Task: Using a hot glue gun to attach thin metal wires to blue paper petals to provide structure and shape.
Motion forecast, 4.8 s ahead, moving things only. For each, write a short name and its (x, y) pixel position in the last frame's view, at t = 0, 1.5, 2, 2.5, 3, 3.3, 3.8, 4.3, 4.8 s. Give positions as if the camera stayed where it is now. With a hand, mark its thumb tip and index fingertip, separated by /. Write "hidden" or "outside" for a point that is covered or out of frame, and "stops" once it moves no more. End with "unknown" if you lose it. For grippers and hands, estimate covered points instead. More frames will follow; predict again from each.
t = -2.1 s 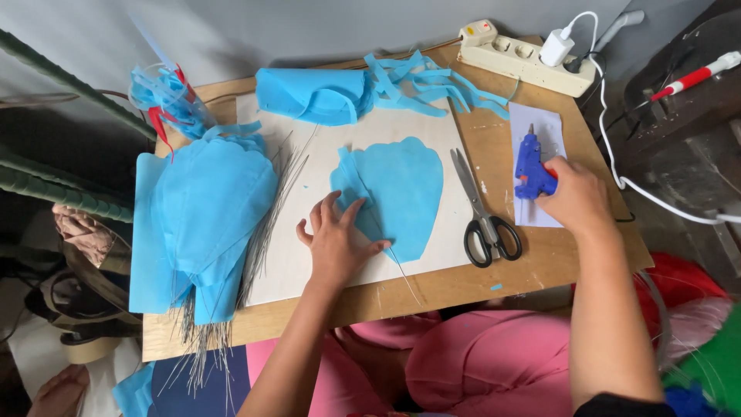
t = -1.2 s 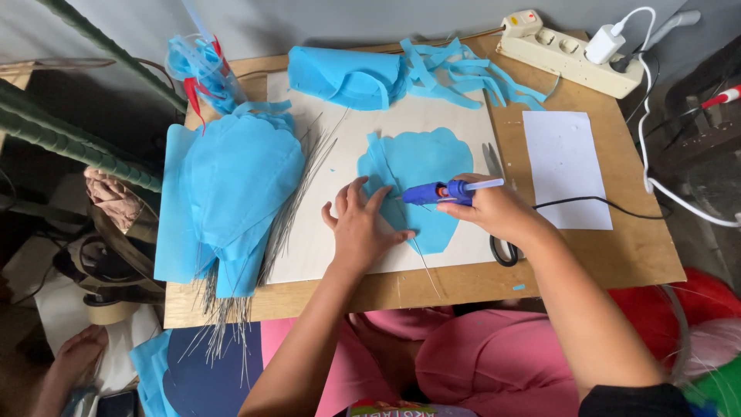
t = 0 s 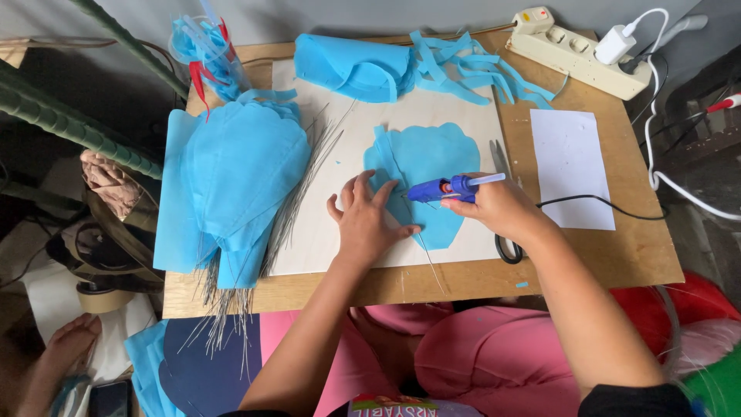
blue hot glue gun: (447, 189) (452, 195) (451, 199) (453, 202) (453, 204) (454, 205) (458, 207) (549, 178) (561, 192)
left hand: (414, 231)/(394, 183) (415, 232)/(395, 184) (415, 232)/(395, 184) (415, 232)/(395, 184) (415, 232)/(396, 185) (416, 232)/(396, 184) (416, 230)/(395, 183) (418, 231)/(390, 168) (417, 232)/(379, 165)
right hand: (449, 203)/(461, 196) (455, 206)/(477, 211) (457, 209)/(479, 214) (456, 212)/(478, 218) (455, 214)/(478, 218) (456, 216)/(479, 221) (461, 221)/(478, 216) (543, 209)/(569, 176) (485, 182)/(478, 171)

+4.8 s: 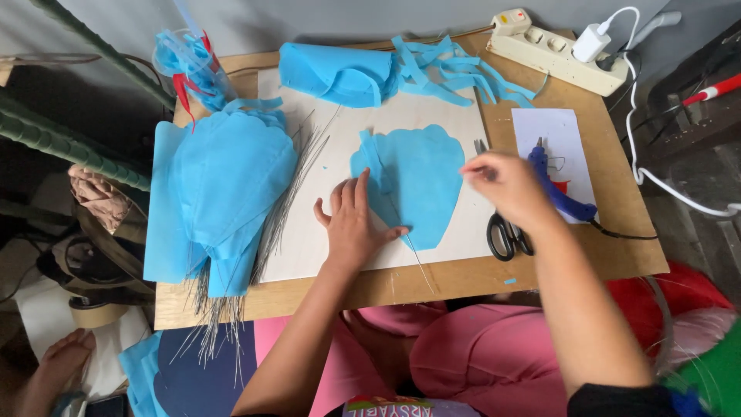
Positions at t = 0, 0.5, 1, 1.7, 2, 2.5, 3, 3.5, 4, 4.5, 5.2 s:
narrow blue paper strip: (372, 155) (377, 157) (379, 163) (391, 199) (392, 202) (391, 203) (397, 210) stops
left hand: (406, 233)/(366, 168) (403, 234)/(365, 170) (403, 233)/(364, 175) (400, 237)/(385, 190) stops
right hand: (470, 181)/(462, 171) (380, 183)/(385, 179) (373, 179)/(381, 175) (401, 235)/(402, 219) (412, 238)/(414, 228) (416, 240)/(408, 236) (407, 192)/(391, 193) (405, 193)/(391, 198) (418, 191)/(399, 191) (410, 198)/(395, 199) (416, 194)/(389, 180)

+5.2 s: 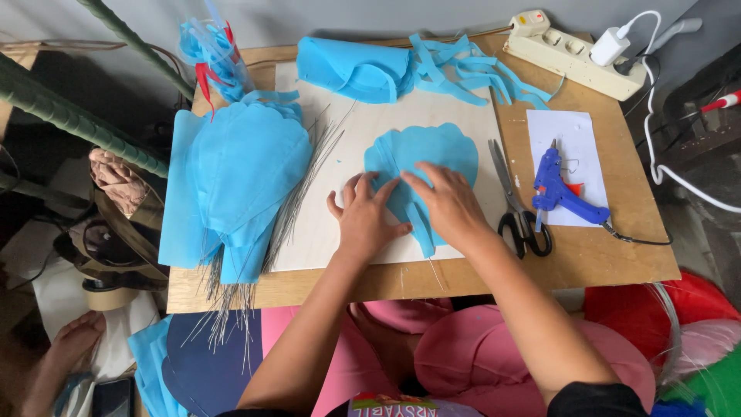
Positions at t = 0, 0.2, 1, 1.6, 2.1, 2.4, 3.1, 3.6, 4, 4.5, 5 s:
narrow blue paper strip: (410, 204) (410, 204) (410, 204) (410, 204) (410, 204) (410, 204) (410, 204) (410, 204) (410, 204) (408, 208) (404, 188)
left hand: (414, 229)/(394, 183) (410, 229)/(393, 184) (413, 231)/(398, 190) (412, 230)/(398, 191) (407, 227)/(398, 201) (409, 222)/(400, 200) (410, 229)/(399, 198) (410, 231)/(399, 198) (408, 232)/(401, 207) (410, 231)/(404, 206) (414, 240)/(403, 188)
right hand: (430, 189)/(403, 174) (474, 148)/(447, 113) (422, 201)/(408, 202) (424, 204)/(408, 202) (425, 213)/(412, 210) (425, 213)/(409, 212) (435, 214)/(416, 205) (431, 221)/(411, 203) (448, 220)/(436, 195) (431, 248)/(426, 232) (411, 178)/(410, 164)

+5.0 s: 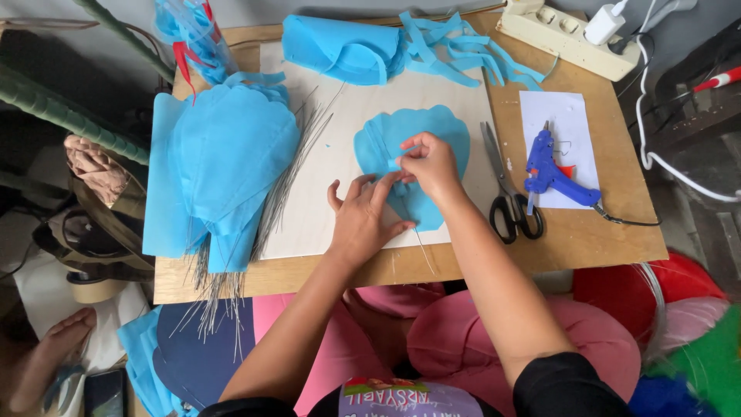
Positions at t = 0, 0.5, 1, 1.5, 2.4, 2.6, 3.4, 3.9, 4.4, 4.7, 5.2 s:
blue hot glue gun: (549, 173) (549, 173) (556, 163) (577, 160) (447, 210) (444, 211) (444, 209) (448, 206) stops
left hand: (408, 227)/(396, 173) (413, 224)/(402, 189) stops
right hand: (404, 163)/(403, 149) (571, 191)/(584, 158) (562, 194)/(574, 165) (561, 191)/(586, 159) (450, 226)/(452, 219) (448, 227)/(451, 221) (448, 223)/(457, 224) (452, 219)/(460, 223) (446, 224)/(458, 224) (451, 223)/(463, 227) (453, 225)/(465, 228)

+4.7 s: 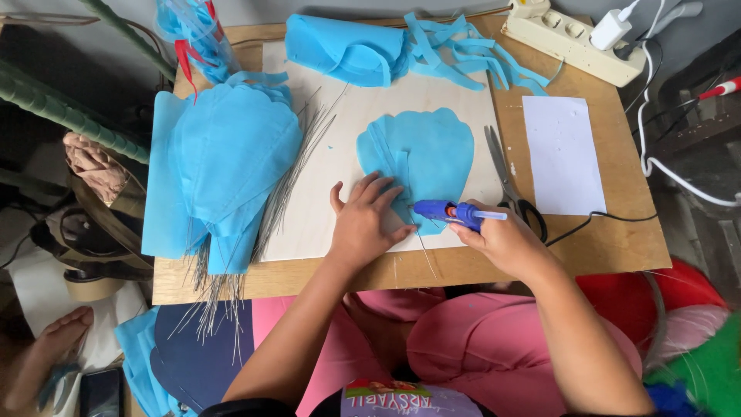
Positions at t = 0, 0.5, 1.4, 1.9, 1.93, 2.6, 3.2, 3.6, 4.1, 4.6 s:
blue hot glue gun: (454, 212) (455, 214) (458, 218) (457, 220) (457, 220) (455, 222) (459, 225) (467, 227) (551, 182) (558, 191)
left hand: (411, 229)/(400, 192) (410, 229)/(401, 191) (411, 230)/(400, 191) (407, 225)/(401, 190) (407, 225)/(401, 190) (405, 225)/(401, 190) (405, 226)/(401, 190) (405, 226)/(401, 190) (406, 225)/(395, 178) (404, 227)/(399, 185)
right hand: (454, 226)/(467, 230) (457, 227)/(469, 231) (460, 233)/(470, 230) (458, 235)/(467, 230) (457, 236)/(466, 230) (457, 237)/(466, 232) (461, 240)/(471, 236) (468, 253)/(474, 225) (559, 208)/(566, 176) (425, 224)/(414, 194)

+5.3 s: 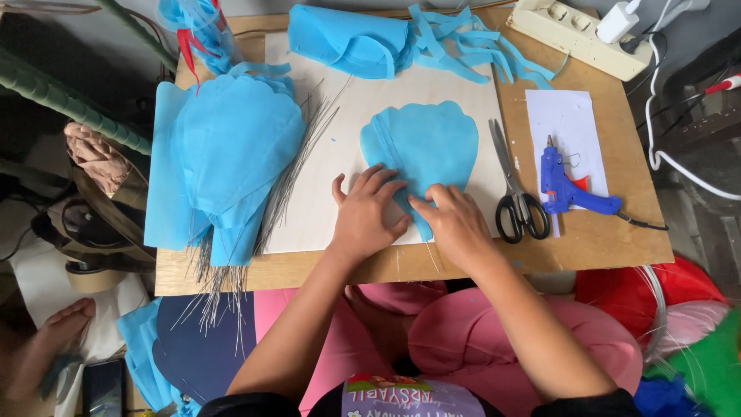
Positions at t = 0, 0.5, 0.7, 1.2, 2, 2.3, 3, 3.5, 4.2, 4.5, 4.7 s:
blue hot glue gun: (563, 186) (563, 186) (563, 186) (563, 186) (563, 186) (563, 186) (560, 182) (561, 179) (571, 179) (597, 180) (547, 225)
left hand: (406, 220)/(404, 187) (403, 217)/(404, 187) (395, 211)/(404, 187) (407, 211)/(407, 207) (406, 220)/(407, 212) (407, 212)/(406, 210) (404, 219)/(412, 204) (422, 223)/(416, 209) (415, 207)/(410, 202) stops
right hand: (432, 212)/(411, 203) (434, 221)/(415, 210) (435, 222)/(415, 210) (443, 239)/(430, 224) (427, 202)/(425, 199) (428, 205)/(423, 196) (576, 205)/(573, 174) (579, 209)/(576, 174) (582, 208)/(588, 175) (591, 211)/(605, 177) (560, 263)/(547, 217)

